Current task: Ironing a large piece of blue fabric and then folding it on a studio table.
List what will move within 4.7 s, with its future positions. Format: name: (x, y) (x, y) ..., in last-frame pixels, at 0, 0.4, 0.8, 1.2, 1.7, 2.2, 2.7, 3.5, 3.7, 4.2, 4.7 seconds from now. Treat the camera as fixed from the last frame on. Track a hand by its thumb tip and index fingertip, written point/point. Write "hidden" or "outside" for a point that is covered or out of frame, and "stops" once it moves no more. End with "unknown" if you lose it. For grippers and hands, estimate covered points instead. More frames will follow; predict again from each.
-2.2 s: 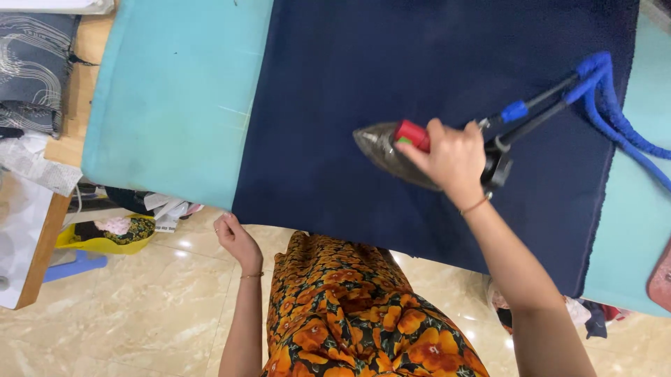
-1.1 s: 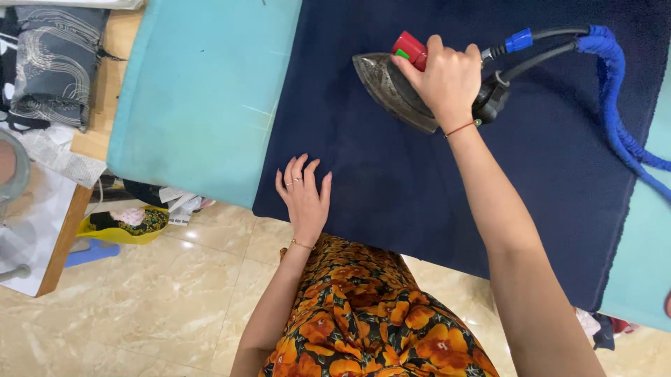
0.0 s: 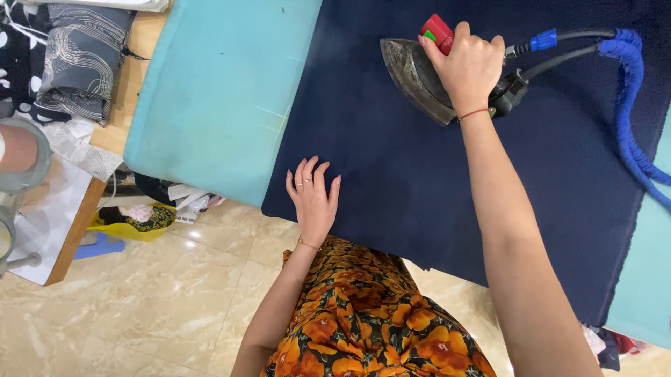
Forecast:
steam iron with red handle and blue hose: (449, 78) (448, 76) (446, 78) (448, 72) (449, 61) (437, 81) (417, 122) (431, 92) (433, 88) (439, 71) (444, 89)
right hand: (422, 38)/(458, 50) (422, 35)/(457, 46) (423, 38)/(459, 48) (437, 44)/(465, 45) (441, 36)/(469, 37) (428, 61)/(455, 62) (404, 103)/(436, 106) (401, 58)/(439, 67) (403, 53)/(441, 64) (411, 28)/(448, 41) (417, 52)/(456, 59)

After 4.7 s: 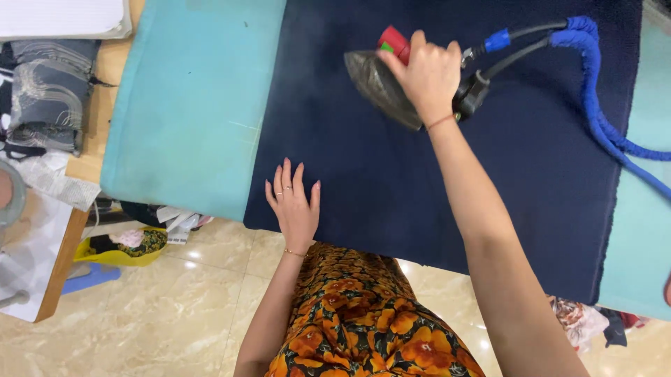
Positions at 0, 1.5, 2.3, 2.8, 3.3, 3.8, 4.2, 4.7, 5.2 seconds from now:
steam iron with red handle and blue hose: (409, 86) (491, 114) (504, 101) (507, 192) (551, 147) (576, 73) (565, 125) (580, 206) (611, 151)
left hand: (317, 183)/(300, 165) (329, 95)/(306, 69) (389, 173)/(380, 143) (401, 176)/(389, 143) (449, 218)/(447, 182) (460, 228)/(460, 189) (460, 224)/(466, 198) (471, 233)/(479, 209) (472, 237)/(485, 204)
right hand: (378, 53)/(416, 56) (460, 88)/(499, 100) (473, 73)/(511, 79) (476, 171)/(514, 181) (520, 119)/(562, 131) (558, 49)/(592, 43) (537, 100)/(578, 109) (548, 187)/(590, 200) (595, 118)/(630, 138)

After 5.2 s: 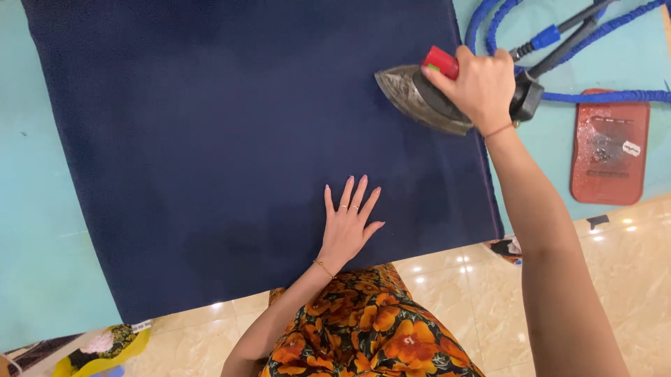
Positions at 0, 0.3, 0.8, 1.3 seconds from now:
steam iron with red handle and blue hose: (455, 94) (446, 56) (433, 37) (411, 103)
left hand: (383, 222)/(379, 188) (383, 224)/(377, 188) (376, 218)/(364, 185) (338, 209)/(319, 181)
right hand: (428, 70)/(464, 76) (419, 30)/(452, 30) (409, 14)/outside (374, 94)/(414, 87)

